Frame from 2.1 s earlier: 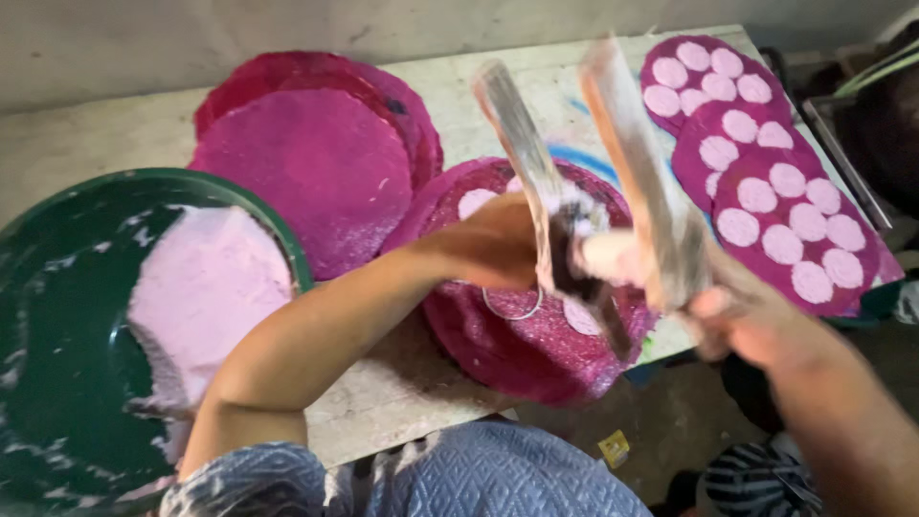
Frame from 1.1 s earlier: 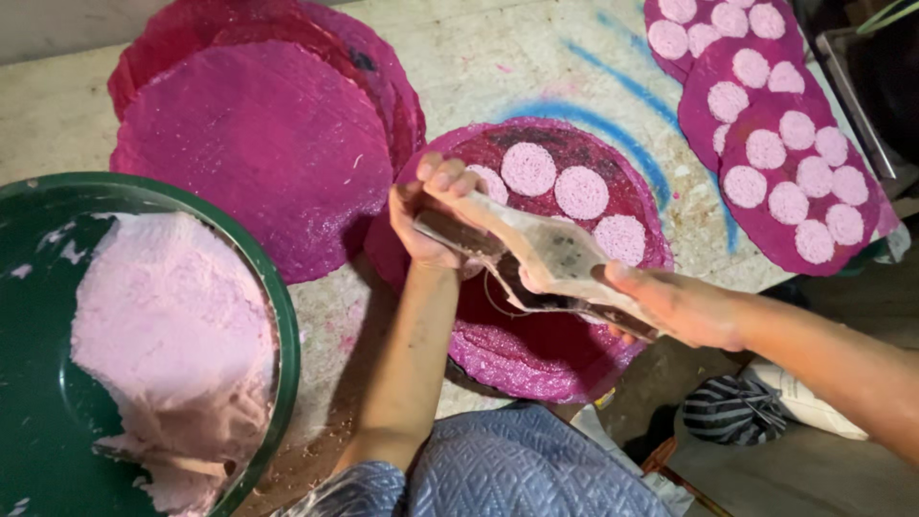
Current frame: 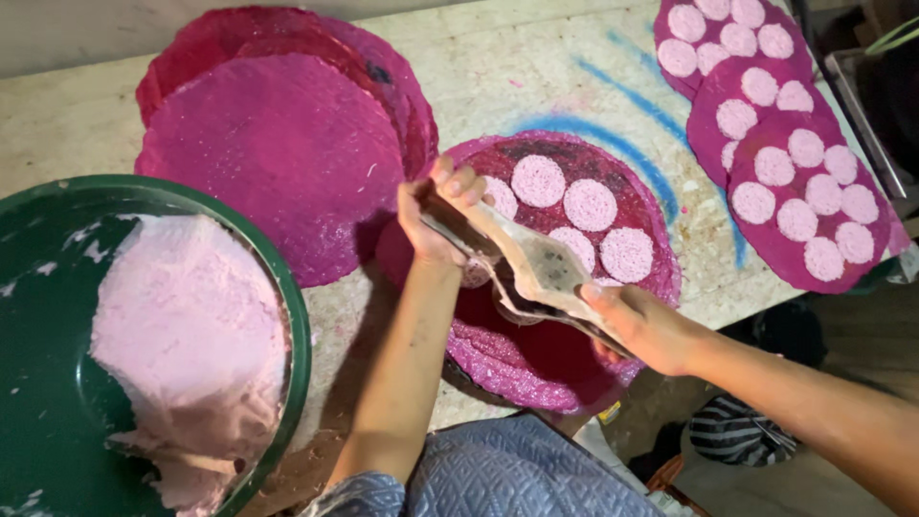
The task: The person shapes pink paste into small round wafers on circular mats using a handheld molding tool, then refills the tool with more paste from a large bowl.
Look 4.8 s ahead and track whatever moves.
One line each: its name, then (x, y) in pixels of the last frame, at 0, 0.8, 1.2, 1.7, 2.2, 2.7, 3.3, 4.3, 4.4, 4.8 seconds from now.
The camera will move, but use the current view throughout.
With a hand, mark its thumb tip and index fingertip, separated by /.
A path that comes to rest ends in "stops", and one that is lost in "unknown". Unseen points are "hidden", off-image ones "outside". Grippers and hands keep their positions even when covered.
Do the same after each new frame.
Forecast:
wooden molding press with brass nozzle: (531, 270) (556, 267) (705, 320) (746, 346) (763, 363) (769, 370) (763, 346) (738, 346) (736, 347) (656, 324)
white shaping ring: (520, 297) (520, 297) (536, 296) (540, 295) (549, 296) (554, 327) (547, 332) (509, 305) (504, 312) (500, 306)
dark red round mat with wafers: (546, 251) (546, 251) (546, 251) (546, 251) (546, 251) (546, 251) (553, 259) (572, 263) stops
stack of magenta round mats: (531, 283) (531, 283) (531, 283) (531, 283) (531, 283) (531, 283) (540, 278) (565, 279) stops
left hand: (423, 182)/(440, 184) (458, 168)/(500, 167) (513, 286)/(525, 255) (542, 336)/(536, 248) (559, 341)/(559, 257) (553, 368)/(552, 290) (436, 291)/(414, 259) (494, 286)/(484, 283) (488, 292)/(479, 288) (499, 276)/(484, 255)
right hand: (591, 286)/(600, 340) (617, 304)/(591, 320) (742, 399)/(667, 320) (757, 433)/(707, 363) (770, 447)/(709, 378) (765, 460)/(721, 386) (764, 431)/(711, 380) (743, 427)/(694, 385) (743, 428)/(693, 385) (689, 386)/(631, 362)

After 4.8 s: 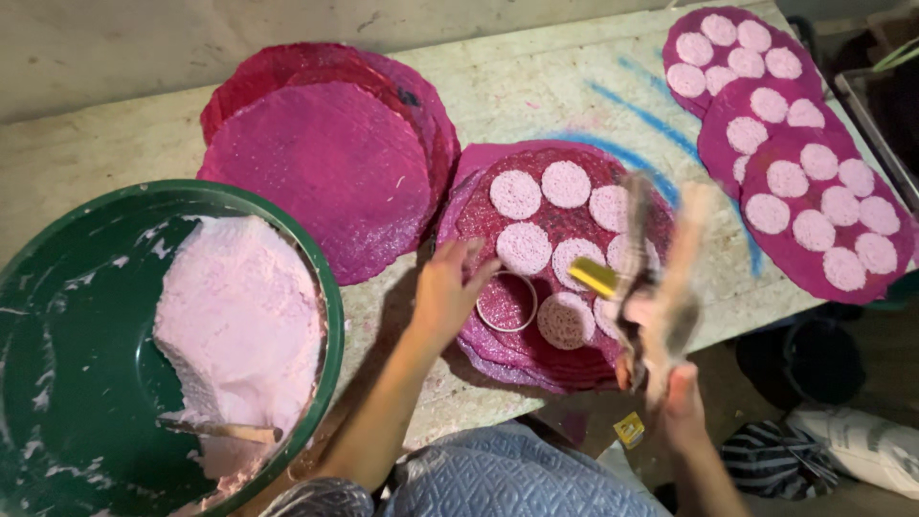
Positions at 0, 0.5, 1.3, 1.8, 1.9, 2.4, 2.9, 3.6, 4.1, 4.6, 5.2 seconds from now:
wooden molding press with brass nozzle: (649, 302) (528, 270) (509, 255) (521, 260) (517, 261) (453, 216) (366, 218) stops
white shaping ring: (507, 302) (507, 302) (507, 302) (507, 302) (507, 302) (507, 302) (511, 317) (406, 324) (414, 354) stops
dark red round mat with wafers: (566, 258) (566, 258) (566, 258) (566, 258) (566, 258) (566, 258) (566, 258) (566, 258) (584, 268) (594, 270) (576, 264)
left hand: (498, 264)/(485, 247) (397, 190)/(431, 208) (390, 188)/(418, 208) (408, 205)/(430, 219) (405, 202)/(428, 215) (347, 245)/(382, 222) (535, 352)/(489, 285) (447, 343)/(383, 298) (488, 266)/(474, 241) (491, 241)/(485, 231) (468, 244)/(468, 221)
right hand: (689, 364)/(634, 348) (580, 270)/(600, 324) (553, 264)/(562, 287) (566, 269)/(572, 287) (566, 269)/(569, 287) (507, 240)/(518, 251) (402, 234)/(412, 211) (720, 293)/(722, 285) (683, 265)/(697, 249) (689, 267)/(704, 243) (677, 240)/(686, 232)

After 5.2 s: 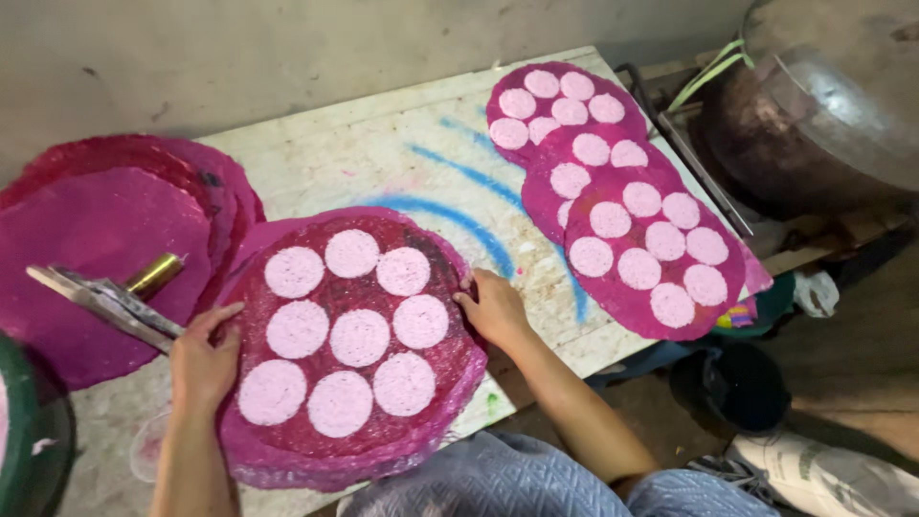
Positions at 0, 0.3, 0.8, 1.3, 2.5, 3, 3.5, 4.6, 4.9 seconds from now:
wooden molding press with brass nozzle: (112, 302) (112, 302) (112, 302) (112, 302) (88, 306) (38, 281) outside outside outside
white shaping ring: (158, 448) (158, 448) (158, 448) (158, 448) (180, 434) (278, 374) (286, 350) stops
dark red round mat with wafers: (352, 333) (347, 334) (469, 170) (477, 159) (468, 118) stops
left hand: (237, 328)/(238, 304) (240, 315)/(239, 286) (369, 163)/(368, 130) (366, 178)/(357, 159) (165, 490)/(162, 485) (207, 436)/(209, 425) outside outside outside
right hand: (459, 294)/(467, 285) (442, 270)/(447, 262) (567, 92)/(572, 90) (543, 149)/(547, 129) (173, 324)/(144, 266) (163, 351)/(184, 316) outside outside outside

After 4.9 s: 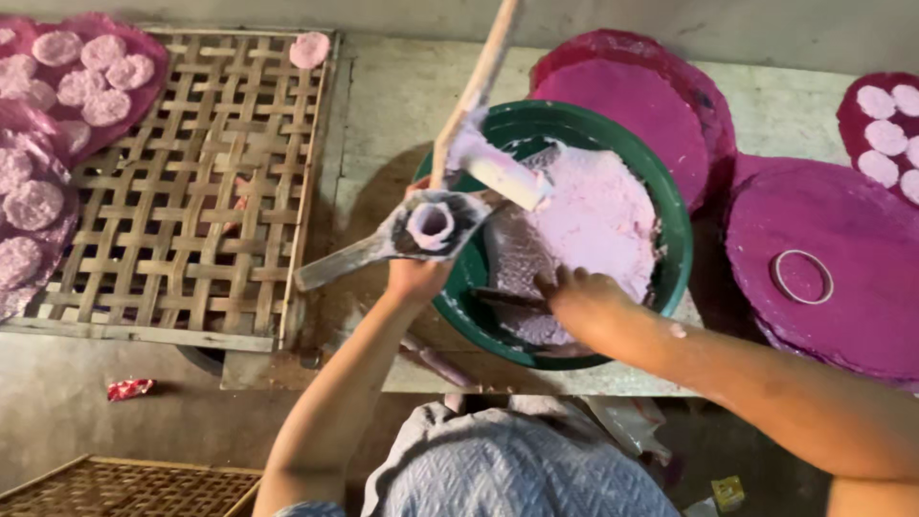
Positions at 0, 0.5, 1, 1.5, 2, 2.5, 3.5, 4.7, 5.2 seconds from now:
wooden molding press with brass nozzle: (442, 208) (442, 195) (442, 200) (450, 191) (507, 245) (480, 188) (486, 238) (481, 227) (463, 155)
wooden-handled spatula: (524, 302) (547, 276) (531, 266) (602, 310) (551, 275) (542, 232) (509, 272) (525, 266) (528, 264)
left hand: (470, 220)/(456, 194) (480, 214)/(457, 178) (478, 217)/(457, 181) (474, 219)/(455, 167) (517, 287)/(521, 232) (495, 205)/(487, 153) (509, 257)/(514, 238) (491, 255)/(494, 221) (478, 196)/(456, 113)
right hand: (568, 304)/(558, 282) (592, 282)/(563, 251) (548, 281)/(544, 269) (661, 333)/(633, 312) (600, 291)/(591, 275) (563, 277)/(565, 242) (548, 288)/(536, 269) (571, 294)/(565, 276) (554, 292)/(548, 287)

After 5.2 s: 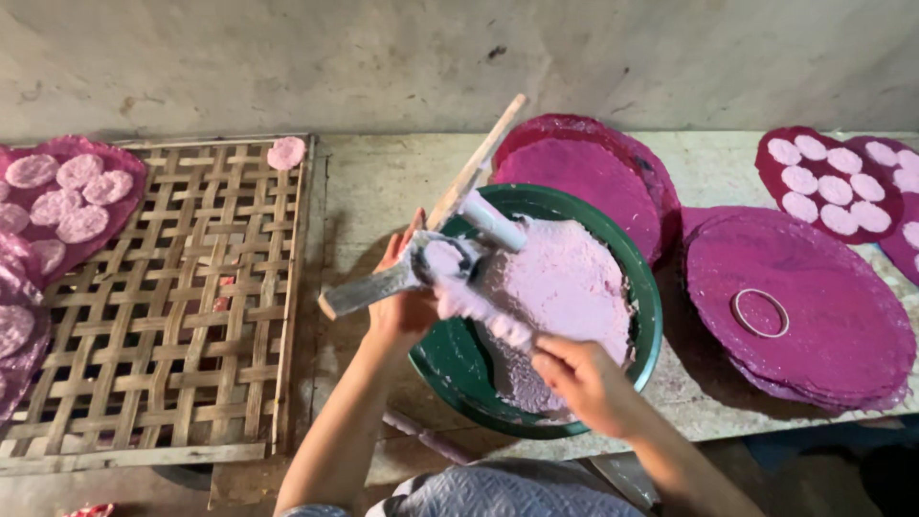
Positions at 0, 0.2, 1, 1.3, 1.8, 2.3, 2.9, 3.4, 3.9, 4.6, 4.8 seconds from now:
wooden molding press with brass nozzle: (442, 247) (461, 255) (543, 349) (544, 415) (715, 354) (859, 280) (788, 285) (782, 272) (818, 256) (880, 230) (852, 241)
white shaping ring: (760, 313) (760, 313) (760, 313) (760, 313) (760, 313) (738, 313) (745, 304) (745, 304) (745, 304) (734, 305) (737, 304)
wooden-handled spatula: (510, 329) (521, 308) (561, 372) stops
left hand: (457, 276)/(427, 210) (465, 289)/(457, 240) (517, 387)/(522, 355) (545, 428)/(544, 410) (704, 366)/(718, 327) (725, 302)/(706, 287) (721, 377)/(706, 352) (469, 381)/(464, 369) (511, 376)/(529, 371) (712, 298)/(694, 287) (740, 276)/(706, 263)
right hand: (539, 352)/(533, 349) (537, 332)/(531, 317) (606, 364)/(621, 335) (592, 439)/(613, 390) (813, 452)/(727, 399) (856, 343)/(908, 298) (795, 335)/(846, 289) (788, 310)/(855, 270) unknown

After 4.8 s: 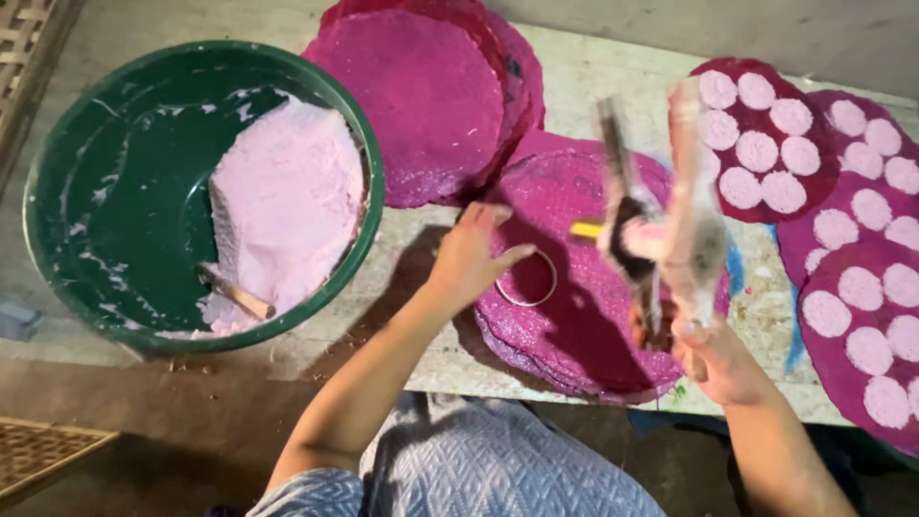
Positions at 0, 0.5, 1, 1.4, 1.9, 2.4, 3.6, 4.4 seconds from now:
wooden molding press with brass nozzle: (661, 237) (580, 254) (531, 244) (548, 233) (528, 251) (549, 231) (656, 232) (545, 210)
white shaping ring: (526, 277) (526, 277) (526, 277) (526, 277) (526, 277) (526, 277) (527, 222) (520, 228)
left hand: (521, 244)/(506, 218) (457, 185)/(480, 159) (404, 169)/(432, 159) (434, 160)/(460, 158) (422, 160)/(446, 160) (445, 146)/(463, 149) (547, 225)/(535, 145) (446, 130)/(465, 144)
right hand: (680, 325)/(641, 292) (653, 268)/(629, 318) (591, 245)/(589, 306) (600, 246)/(615, 300) (587, 257)/(592, 316) (601, 244)/(603, 293) (719, 271)/(643, 284) (589, 212)/(606, 265)

